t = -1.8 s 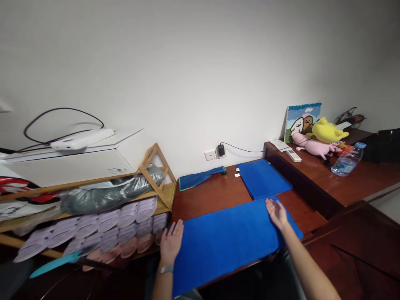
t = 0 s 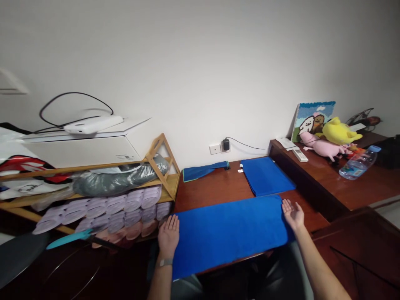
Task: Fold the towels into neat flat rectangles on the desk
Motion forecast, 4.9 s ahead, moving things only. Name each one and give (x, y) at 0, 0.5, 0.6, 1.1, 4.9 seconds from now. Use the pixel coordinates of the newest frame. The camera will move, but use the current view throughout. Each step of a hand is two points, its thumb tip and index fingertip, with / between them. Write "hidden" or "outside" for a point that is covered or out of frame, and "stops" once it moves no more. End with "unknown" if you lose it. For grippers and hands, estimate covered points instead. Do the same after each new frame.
blue towel: (231, 232) (229, 234) (229, 234) (231, 233) (188, 253)
left hand: (168, 222)/(171, 214) (205, 212)/(208, 206) (192, 215)/(195, 208) (190, 216)/(191, 212) unknown
right hand: (292, 204)/(289, 200) (248, 204)/(245, 201) (262, 202)/(259, 199) (276, 202)/(272, 198) (166, 220)/(170, 218)

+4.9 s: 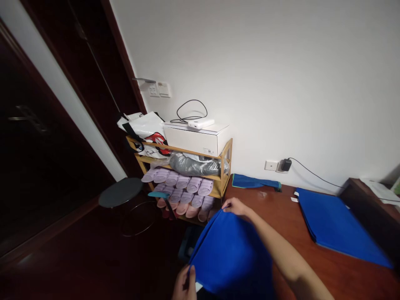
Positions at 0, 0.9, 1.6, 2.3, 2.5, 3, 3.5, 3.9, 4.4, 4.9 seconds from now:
blue towel: (233, 254) (282, 254) (292, 262) (275, 263) (270, 253) (267, 244) (265, 240) stops
right hand: (220, 211)/(222, 211) (333, 222)/(323, 221) (367, 256)/(360, 256) (310, 214)/(307, 215) (289, 208)/(289, 212) (286, 206)/(285, 209) (280, 203)/(276, 203) (285, 205)/(280, 202) (295, 211)/(289, 206) (301, 220)/(295, 215)

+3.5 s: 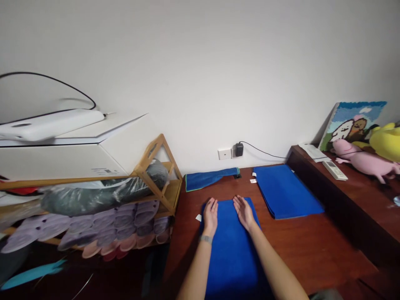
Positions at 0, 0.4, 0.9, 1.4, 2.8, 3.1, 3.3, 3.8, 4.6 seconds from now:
left hand: (213, 200)/(214, 197) (210, 203)/(213, 196) (199, 206)/(202, 198) (194, 217)/(198, 208) (209, 241)/(214, 234) unknown
right hand: (241, 196)/(237, 196) (246, 196)/(240, 194) (255, 197)/(249, 195) (262, 205)/(256, 202) (267, 231)/(259, 226) (274, 236)/(269, 230) (271, 238)/(266, 233) (267, 243)/(263, 237) (258, 223)/(252, 220)

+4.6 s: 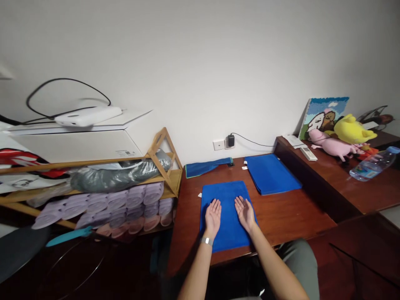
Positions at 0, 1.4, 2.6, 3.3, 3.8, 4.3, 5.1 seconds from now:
left hand: (210, 206)/(214, 200) (209, 233)/(213, 225) (210, 209)/(215, 201) (211, 200)/(216, 195) (198, 202)/(202, 196) (195, 201)/(199, 197) (195, 191)/(198, 187)
right hand: (246, 199)/(242, 198) (252, 223)/(247, 219) (240, 202)/(233, 202) (242, 196)/(235, 194) (251, 192)/(244, 189) (253, 190)/(246, 187) (253, 183)/(247, 181)

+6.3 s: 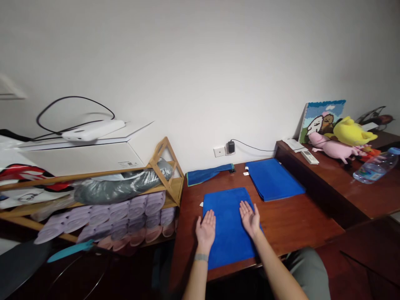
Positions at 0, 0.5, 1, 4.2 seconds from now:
blue towel: (229, 226) (231, 226) (231, 225) (250, 241)
left hand: (202, 217)/(206, 211) (214, 222)/(216, 215) (212, 232)/(216, 222) unknown
right hand: (253, 204)/(246, 201) (249, 216)/(241, 213) (255, 221)/(246, 217) (304, 236)/(305, 227)

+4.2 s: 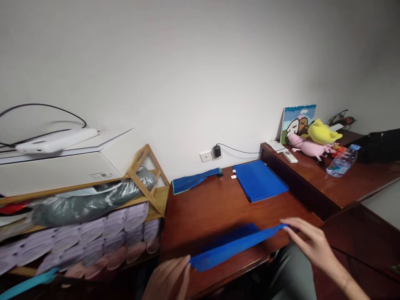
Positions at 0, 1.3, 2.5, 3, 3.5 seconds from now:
blue towel: (234, 244) (258, 178) (258, 179) (257, 179) (289, 225)
stack of folded blue towels: (259, 180) (259, 180) (259, 181) (257, 180) (291, 230)
right hand: (284, 232)/(285, 223) (286, 186)/(280, 185) (277, 187)/(275, 189) (266, 180)/(267, 180) (314, 236)/(311, 233)

